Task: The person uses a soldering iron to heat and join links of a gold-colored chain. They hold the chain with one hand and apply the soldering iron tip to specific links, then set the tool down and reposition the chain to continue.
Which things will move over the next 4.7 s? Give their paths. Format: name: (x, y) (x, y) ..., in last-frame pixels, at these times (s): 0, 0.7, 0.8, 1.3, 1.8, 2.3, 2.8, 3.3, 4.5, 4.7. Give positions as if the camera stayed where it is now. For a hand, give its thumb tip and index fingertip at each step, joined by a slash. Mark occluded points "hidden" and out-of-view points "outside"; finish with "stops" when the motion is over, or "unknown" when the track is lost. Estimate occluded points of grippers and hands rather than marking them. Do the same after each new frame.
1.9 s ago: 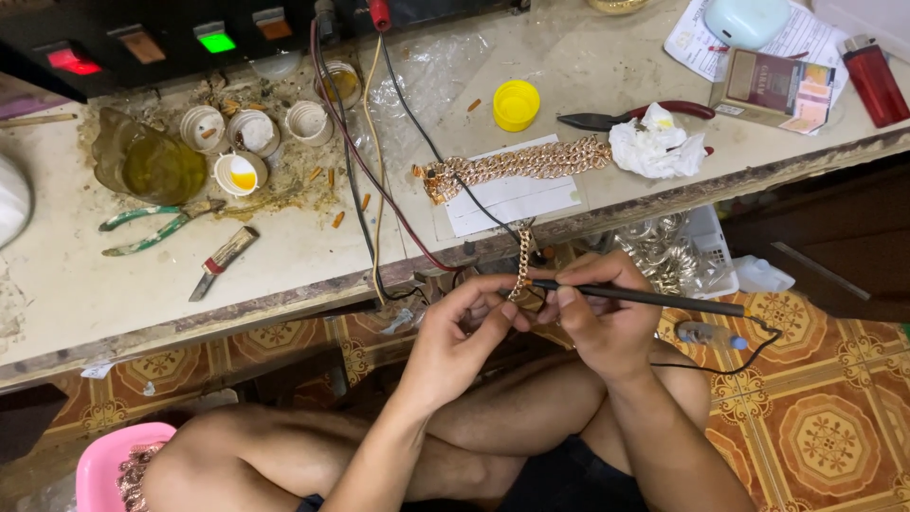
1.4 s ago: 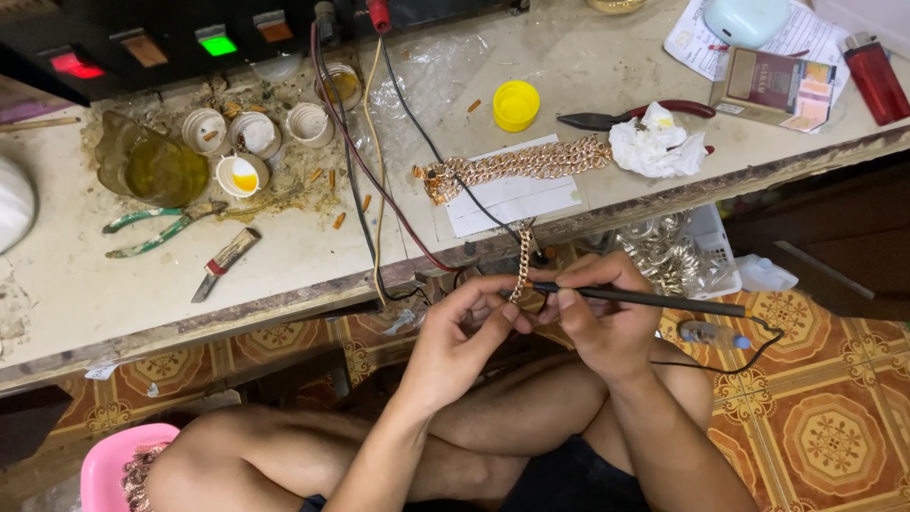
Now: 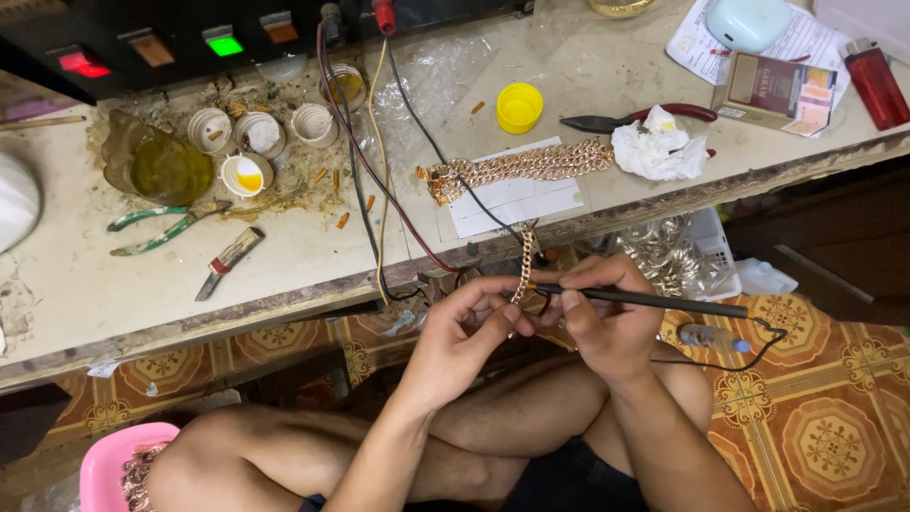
black corded soldering pen: (640, 299) (662, 280) (662, 283) (655, 280) stops
left hand: (514, 310)/(526, 282) (528, 314)/(537, 266) stops
right hand: (560, 290)/(563, 288) (583, 276)/(585, 274) (581, 277)/(581, 276) (572, 276)/(577, 271) stops

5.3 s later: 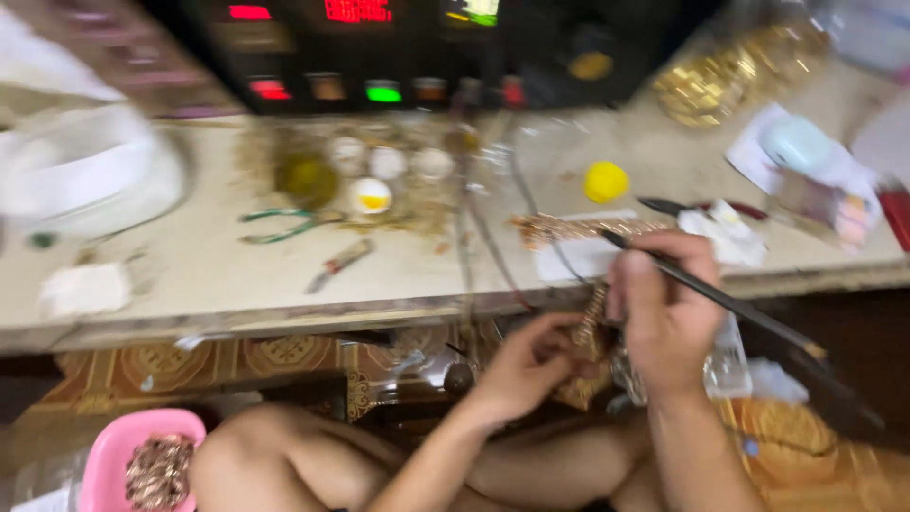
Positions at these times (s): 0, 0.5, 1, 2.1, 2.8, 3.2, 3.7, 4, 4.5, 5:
black corded soldering pen: (711, 293) (396, 172) (435, 165) (717, 342) (712, 350) (710, 353) (710, 353) (709, 354) (724, 348) (725, 334)
left hand: (575, 357)/(587, 321) (575, 347)/(588, 333) (560, 352)/(571, 347) (587, 352)/(594, 327) (590, 353)/(598, 325) (587, 353)/(596, 326) (586, 352)/(594, 327) (587, 352)/(595, 327) (582, 356)/(595, 326) (595, 356)/(601, 310)
right hand: (636, 254)/(642, 248) (351, 195)/(362, 191) (381, 181)/(388, 182) (642, 330)/(633, 324) (630, 333)/(634, 327) (628, 333)/(633, 330) (627, 332)/(632, 331) (627, 334)/(633, 331) (640, 330)/(642, 329) (647, 321)/(647, 317)

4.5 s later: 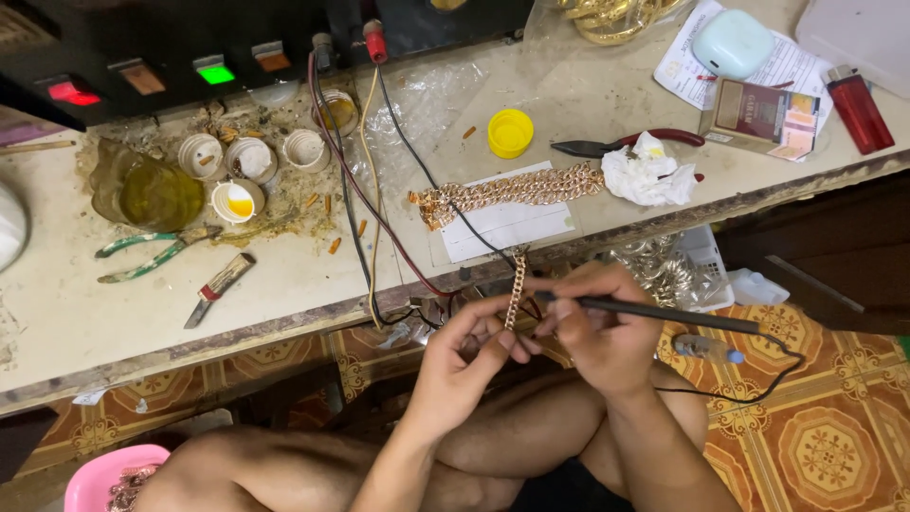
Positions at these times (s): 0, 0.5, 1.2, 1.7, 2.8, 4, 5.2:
black corded soldering pen: (648, 311) (650, 293) (645, 293) (644, 292) (644, 294) (638, 299) (638, 299)
left hand: (507, 338)/(515, 302) (521, 335)/(524, 281) stops
right hand: (555, 305)/(561, 301) (564, 293)/(568, 285) (557, 293)/(560, 286) (558, 290)/(563, 283) (558, 287)/(558, 281) stops

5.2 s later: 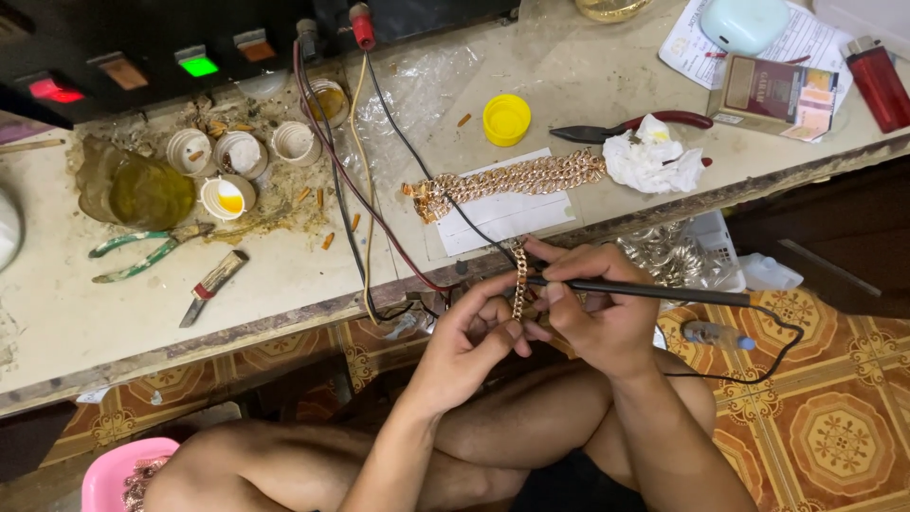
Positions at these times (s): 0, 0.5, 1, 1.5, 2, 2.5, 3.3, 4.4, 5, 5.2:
black corded soldering pen: (640, 290) (641, 290) (659, 253) (662, 259) (659, 264) (648, 261) stops
left hand: (515, 331)/(522, 275) (513, 330)/(520, 274) (525, 326)/(521, 261) (535, 332)/(523, 257) (524, 326)/(521, 258) (509, 323)/(522, 262) stops
right hand: (550, 283)/(552, 278) (550, 284)/(553, 281) (564, 256)/(570, 254) (574, 252)/(580, 251) (569, 262)/(572, 258) (557, 258)/(560, 255) stops

